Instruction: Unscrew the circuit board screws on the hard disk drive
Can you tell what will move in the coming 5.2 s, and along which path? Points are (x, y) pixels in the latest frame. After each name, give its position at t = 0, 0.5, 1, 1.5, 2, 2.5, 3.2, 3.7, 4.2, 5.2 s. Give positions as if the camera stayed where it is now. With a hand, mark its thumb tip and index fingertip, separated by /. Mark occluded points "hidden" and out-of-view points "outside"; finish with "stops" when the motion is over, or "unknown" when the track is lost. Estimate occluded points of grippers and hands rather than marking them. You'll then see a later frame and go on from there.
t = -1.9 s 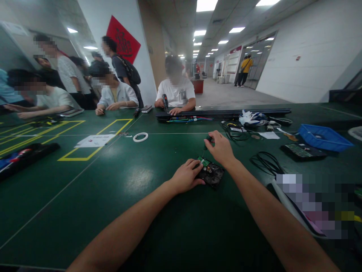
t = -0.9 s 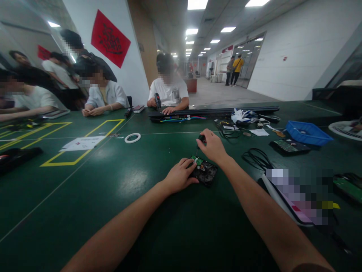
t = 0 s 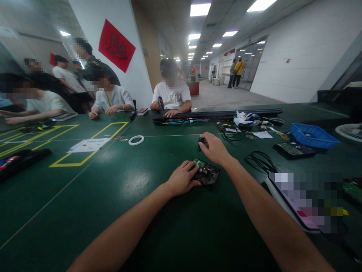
left hand: (202, 183)/(201, 166) (202, 183)/(201, 166) (210, 186)/(201, 168) (217, 187)/(205, 170) (206, 193)/(202, 167) (208, 193)/(203, 167) (202, 191)/(202, 167) stops

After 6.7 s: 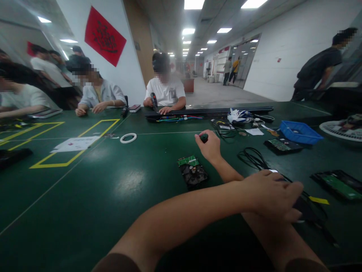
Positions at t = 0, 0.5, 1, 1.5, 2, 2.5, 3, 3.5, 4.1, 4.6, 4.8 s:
left hand: (303, 215)/(297, 194) (232, 176)/(237, 166) (200, 187)/(196, 163) (199, 186)/(195, 163) (199, 187)/(195, 163) (199, 186)/(195, 163) stops
right hand: (197, 135)/(200, 138) (198, 135)/(201, 134) (198, 140)/(200, 136) (196, 143)/(197, 139) (195, 143)/(196, 137) (197, 138)/(197, 132) (198, 139)/(198, 130) (198, 138)/(198, 130) (197, 138)/(196, 132) stops

